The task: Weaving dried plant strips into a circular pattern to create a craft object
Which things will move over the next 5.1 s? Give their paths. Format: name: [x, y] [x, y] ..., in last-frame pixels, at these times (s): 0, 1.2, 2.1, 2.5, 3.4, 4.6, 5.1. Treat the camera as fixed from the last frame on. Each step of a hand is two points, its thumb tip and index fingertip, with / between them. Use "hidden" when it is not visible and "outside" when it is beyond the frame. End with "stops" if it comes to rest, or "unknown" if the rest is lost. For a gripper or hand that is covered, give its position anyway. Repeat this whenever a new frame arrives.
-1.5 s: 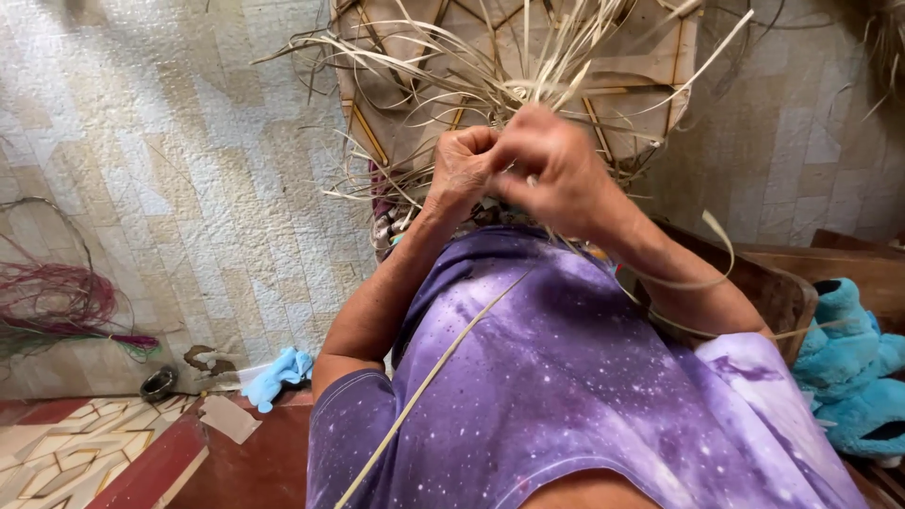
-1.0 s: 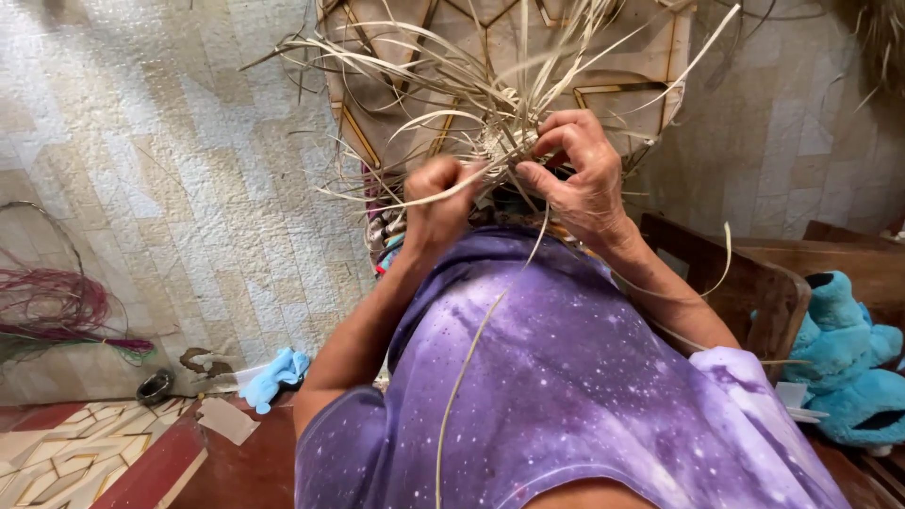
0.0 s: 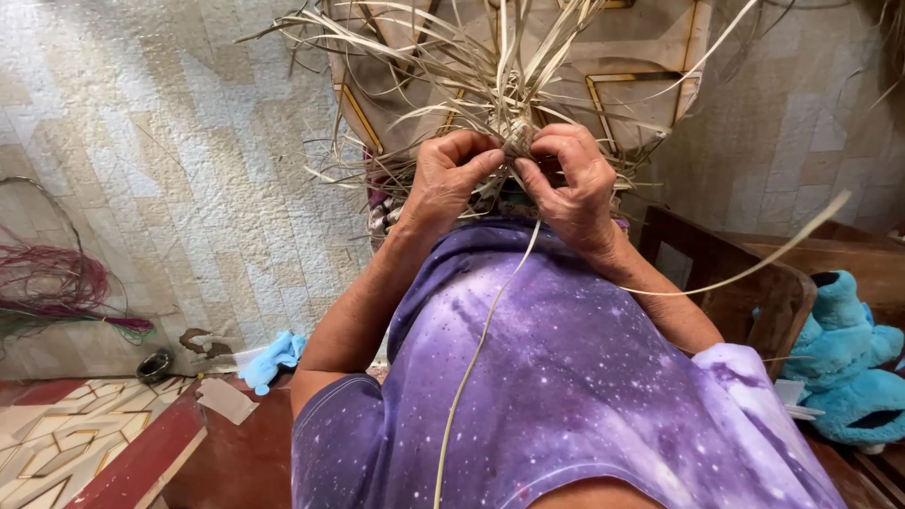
woven piece of dried plant strips: [512, 124] [539, 107] [549, 127] [553, 129] [544, 117] [532, 117] [536, 122]
left hand: [511, 154]/[507, 153] [546, 132]/[539, 131] [544, 139]/[543, 138] [552, 150]/[551, 149] [547, 150]/[542, 151] [536, 151]/[538, 153] [540, 153]/[536, 157]
right hand: [513, 155]/[531, 147] [538, 125]/[542, 124] [553, 180]/[546, 176] [555, 174]/[563, 175] [561, 175]/[545, 149] [545, 148]/[536, 140] [542, 187]/[543, 179]

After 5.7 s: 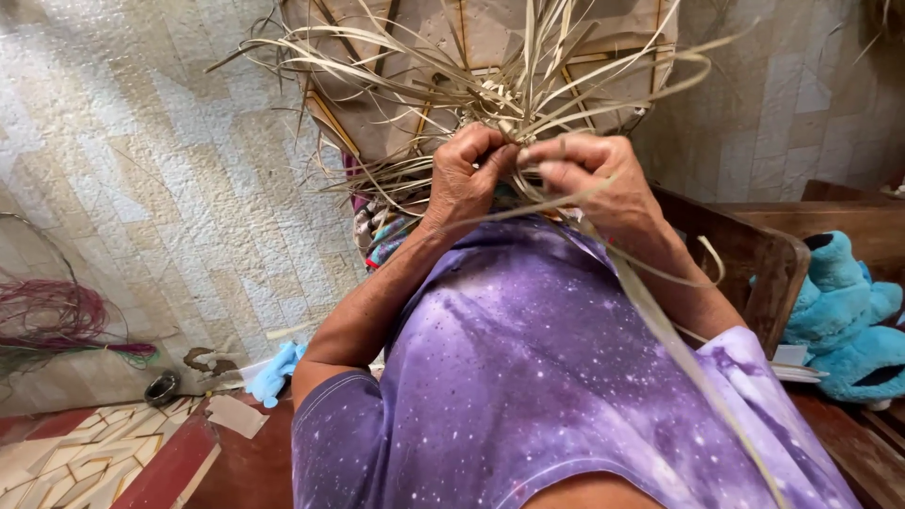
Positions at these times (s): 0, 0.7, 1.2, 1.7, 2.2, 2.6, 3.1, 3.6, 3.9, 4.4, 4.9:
woven piece of dried plant strips: [506, 110] [496, 111] [498, 118] [502, 118] [494, 138] [486, 127] [504, 75] [490, 75] [492, 74] [497, 73] [501, 79]
left hand: [517, 146]/[512, 152] [505, 147]/[503, 150] [506, 147]/[495, 161] [511, 143]/[499, 156] [464, 72]/[468, 87] [405, 112]/[382, 115] [510, 135]/[497, 138] [502, 126]/[490, 119] [510, 124]/[496, 121] [504, 112]/[505, 118] [502, 107]/[497, 124]
right hand: [533, 172]/[523, 162] [515, 135]/[510, 122] [521, 170]/[523, 162] [526, 169]/[528, 179] [508, 178]/[527, 203] [502, 166]/[527, 192] [498, 149]/[499, 149] [506, 118]/[491, 113] [501, 123]/[500, 114] [479, 141]/[485, 133] [508, 132]/[529, 114]

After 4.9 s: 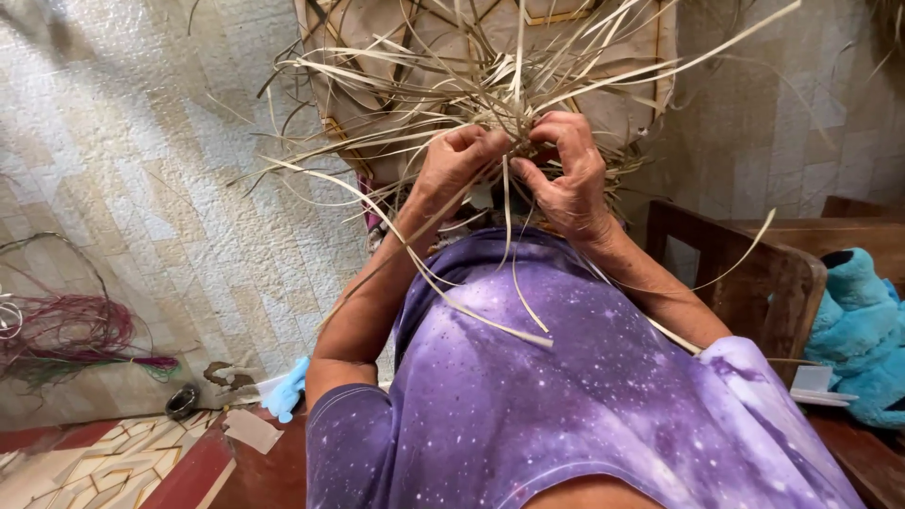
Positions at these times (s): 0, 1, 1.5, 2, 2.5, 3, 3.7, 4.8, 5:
woven piece of dried plant strips: [506, 107] [499, 109] [499, 103] [495, 109] [509, 110] [510, 121] [516, 125] [454, 114] [453, 113]
left hand: [507, 133]/[503, 148] [496, 144]/[503, 152] [502, 154]/[507, 153] [508, 155]/[517, 146] [512, 152]/[520, 147] [521, 154]/[523, 155] [524, 170]/[524, 167] [433, 157]/[430, 153] [430, 155]/[428, 151]
right hand: [513, 156]/[532, 139] [508, 150]/[519, 133] [516, 146]/[502, 131] [511, 144]/[507, 129] [529, 181]/[529, 183] [556, 158]/[559, 153] [536, 193]/[537, 186] [466, 215]/[455, 207] [462, 217]/[449, 208]

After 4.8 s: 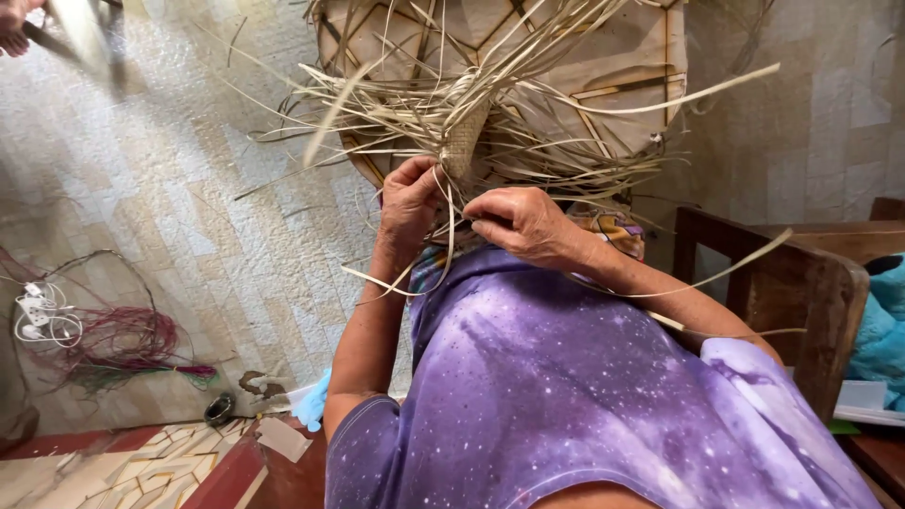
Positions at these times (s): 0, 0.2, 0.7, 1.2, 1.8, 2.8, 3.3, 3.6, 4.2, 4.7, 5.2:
woven piece of dried plant strips: [461, 127] [460, 126] [465, 130] [494, 129] [500, 120] [513, 128] [504, 127] stops
left hand: [444, 169]/[441, 165] [441, 167]/[439, 163] [449, 165]/[446, 162] [505, 170]/[503, 159] [519, 166]/[521, 161] [523, 168]/[521, 164] [516, 161]/[512, 168] [510, 162]/[508, 166] [509, 166]/[508, 166] [523, 162]/[519, 165] [523, 156]/[517, 160]
right hand: [473, 223]/[462, 215] [469, 224]/[457, 216] [477, 224]/[470, 219] [510, 165]/[502, 154] [514, 153]/[521, 150] [535, 184]/[531, 179] [527, 165]/[522, 143] [522, 158]/[512, 142] [511, 161]/[521, 163] [716, 203]/[601, 262] [509, 193]/[530, 212]

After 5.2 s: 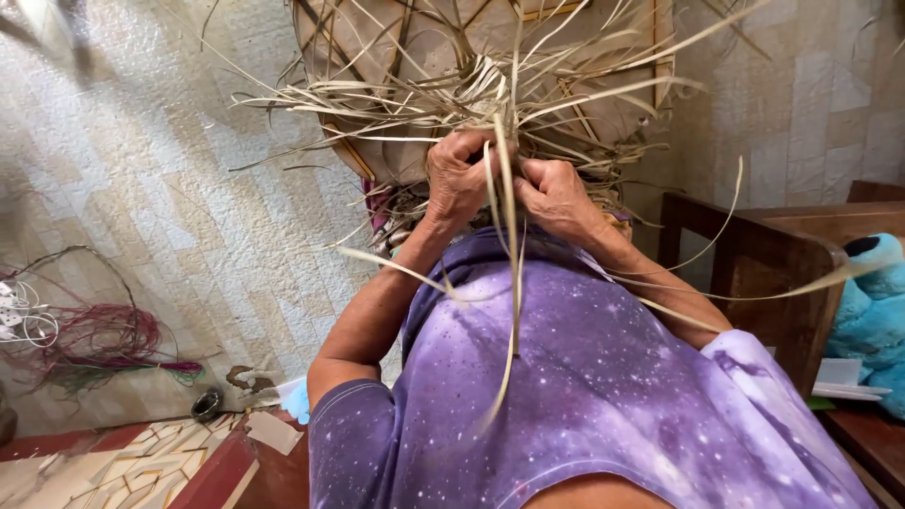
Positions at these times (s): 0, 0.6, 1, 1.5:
woven piece of dried plant strips: [489, 105] [484, 125] [484, 124] [600, 74]
left hand: [511, 138]/[505, 142] [428, 124]/[417, 143] [489, 164]/[471, 150] [592, 146]/[582, 135]
right hand: [497, 177]/[519, 196] [499, 171]/[507, 189] [485, 178]/[506, 192] [551, 154]/[569, 169]

